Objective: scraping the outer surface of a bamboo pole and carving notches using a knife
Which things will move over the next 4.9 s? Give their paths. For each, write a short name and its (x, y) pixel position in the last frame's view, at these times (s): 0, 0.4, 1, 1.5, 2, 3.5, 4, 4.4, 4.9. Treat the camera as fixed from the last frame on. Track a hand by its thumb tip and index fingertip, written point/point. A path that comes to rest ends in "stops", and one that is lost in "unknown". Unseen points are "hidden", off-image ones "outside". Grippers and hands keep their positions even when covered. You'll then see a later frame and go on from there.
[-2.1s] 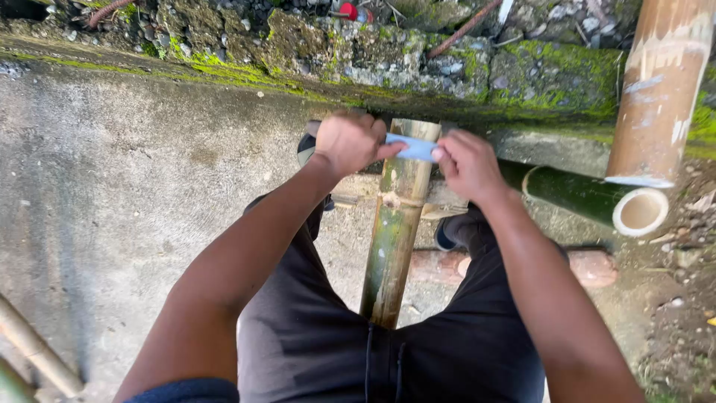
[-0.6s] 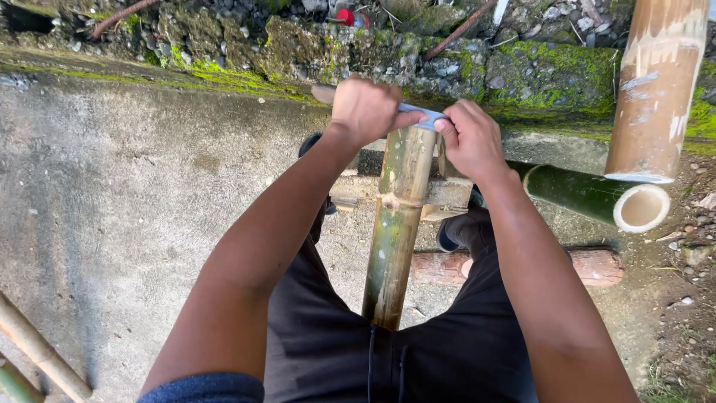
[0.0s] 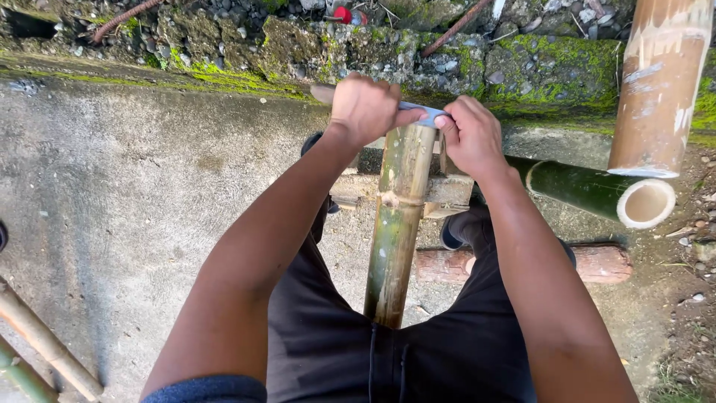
knife with wooden handle: (412, 110) (412, 111) (416, 100) (418, 109) (419, 104) (418, 115) (410, 130) (412, 143) (420, 114)
left hand: (424, 117)/(383, 106) (424, 119)/(380, 114) (426, 113)/(380, 104) (426, 120)/(388, 98) (430, 113)/(389, 104) (426, 126)/(394, 104) (420, 138)/(384, 132) (417, 145)/(382, 140) (427, 113)/(392, 107)
right hand: (439, 117)/(448, 115) (439, 119)/(449, 118) (442, 113)/(452, 113) (444, 117)/(455, 123) (446, 114)/(457, 115) (445, 124)/(453, 123) (438, 136)/(449, 136) (436, 147)/(445, 146) (445, 119)/(455, 120)

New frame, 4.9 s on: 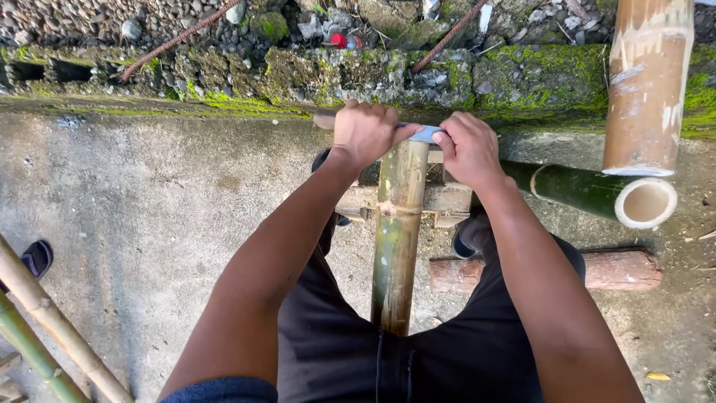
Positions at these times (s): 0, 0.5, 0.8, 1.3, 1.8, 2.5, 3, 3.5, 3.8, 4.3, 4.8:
knife with wooden handle: (412, 130) (409, 131) (410, 137) (410, 160) (415, 138) (414, 143) (410, 158) (412, 169) (410, 170) (412, 177) (407, 178)
left hand: (418, 129)/(385, 126) (417, 130)/(383, 129) (417, 136)/(384, 133) (415, 162)/(382, 159) (421, 136)/(387, 134) (421, 145)/(387, 142) (418, 160)/(384, 157) (414, 166)/(382, 167) (409, 157)/(380, 166) (410, 166)/(381, 171) (403, 160)/(382, 175)
right hand: (435, 133)/(445, 133) (434, 134)/(444, 133) (435, 138)/(444, 138) (432, 163)/(443, 163) (438, 139)/(448, 140) (437, 148)/(447, 148) (435, 162)/(446, 162) (431, 169)/(444, 171) (431, 170)/(440, 171) (427, 186)/(439, 187) (428, 179)/(438, 176)

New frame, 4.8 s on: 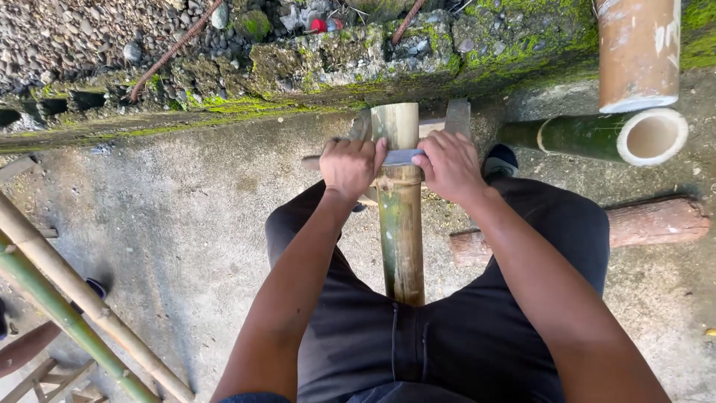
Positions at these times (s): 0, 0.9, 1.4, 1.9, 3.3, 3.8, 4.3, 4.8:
knife with wooden handle: (393, 158) (388, 135) (385, 133) (388, 130) (390, 148) (391, 160) (389, 163) (391, 128)
left hand: (384, 140)/(368, 158) (374, 112)/(364, 132) (372, 111)/(359, 136) (401, 134)/(368, 134) (401, 155)/(370, 154) (402, 164)/(373, 162) (402, 164)/(374, 164) (409, 135)/(372, 134)
right hand: (415, 156)/(425, 152) (411, 130)/(423, 131) (411, 131)/(421, 131) (410, 130)/(421, 128) (413, 149)/(421, 145) (415, 159)/(422, 156) (415, 160)/(423, 159) (416, 132)/(424, 128)

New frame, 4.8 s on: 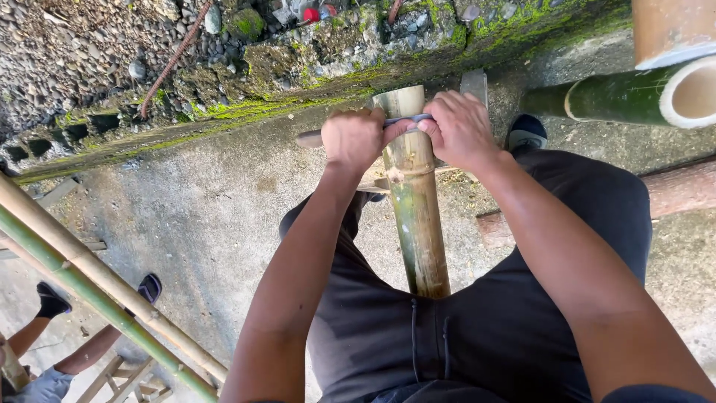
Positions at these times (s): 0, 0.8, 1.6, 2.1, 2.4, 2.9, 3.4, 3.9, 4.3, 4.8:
knife with wooden handle: (394, 122) (398, 133) (398, 165) (393, 156) (394, 152) (392, 163) (375, 83) (378, 79) stops
left hand: (413, 128)/(374, 130) (415, 138)/(377, 144) (414, 172)/(380, 174) (410, 157)/(375, 163) (405, 148)/(374, 157) (406, 160)/(376, 170) (390, 87)/(359, 90) stops
right hand: (421, 123)/(430, 118) (423, 133)/(434, 128) (423, 164)/(433, 160) (416, 156)/(429, 149) (413, 149)/(428, 145) (411, 166)/(423, 157) (398, 87)/(410, 77) (400, 85)/(411, 71) stops

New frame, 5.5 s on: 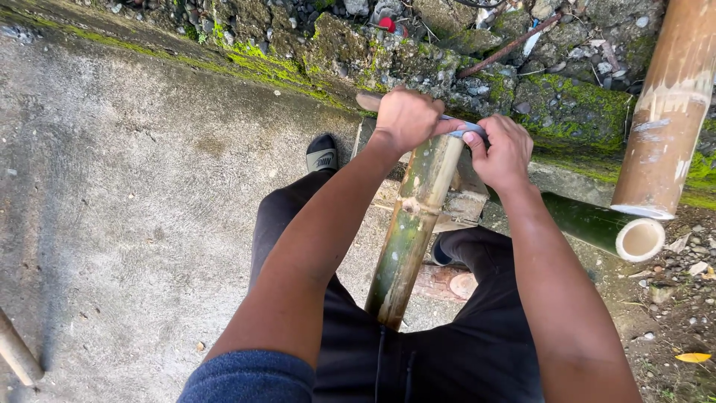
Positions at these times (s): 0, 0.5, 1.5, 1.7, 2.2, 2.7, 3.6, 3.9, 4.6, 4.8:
knife with wooden handle: (447, 121) (446, 123) (455, 118) (455, 119) (451, 121) (450, 126) (451, 137) (450, 142) (439, 170) (438, 175)
left hand: (461, 128)/(427, 118) (461, 133)/(426, 123) (470, 127)/(435, 112) (470, 129)/(436, 115) (466, 129)/(431, 119) (464, 131)/(429, 121) (460, 123)/(428, 130) (456, 127)/(427, 136) (442, 154)/(416, 161) (441, 160)/(415, 168)
right hand: (467, 135)/(480, 131) (466, 137)/(478, 133) (472, 133)/(487, 130) (471, 135)/(486, 130) (470, 134)/(483, 131) (469, 139)/(482, 135) (468, 146)/(480, 141) (465, 153)/(478, 147) (455, 177)/(467, 174) (454, 183)/(466, 179)

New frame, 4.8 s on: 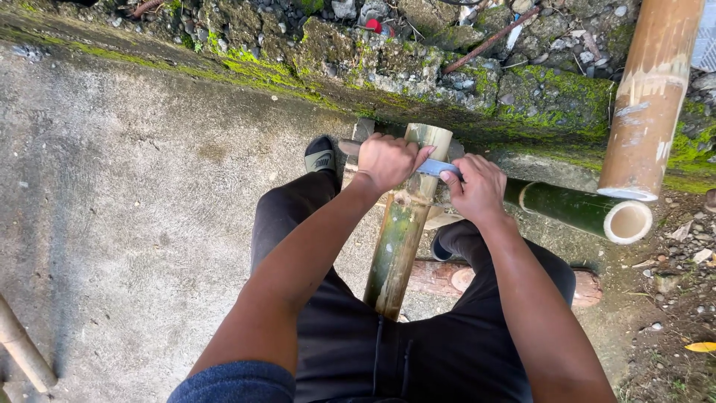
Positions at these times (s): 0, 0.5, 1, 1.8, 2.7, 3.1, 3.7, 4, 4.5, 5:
knife with wooden handle: (427, 166) (424, 182) (423, 185) (443, 115) (440, 118) (438, 122) (437, 132) (436, 135) (436, 139) (434, 149)
left hand: (429, 150)/(405, 159) (425, 167)/(400, 177) (423, 168)/(398, 180) (453, 99)/(421, 108) (448, 101)/(417, 112) (446, 105)/(416, 116) (442, 114)/(414, 124) (441, 117)/(413, 126) (440, 122)/(412, 130) (437, 132)/(411, 140)
right hand: (443, 173)/(455, 168) (439, 188)/(450, 185) (437, 191)/(448, 188) (458, 124)/(471, 121) (457, 126)/(469, 121) (455, 131)/(468, 127) (452, 138)/(465, 136) (452, 140)/(464, 138) (451, 145)/(463, 144) (451, 154)/(462, 153)

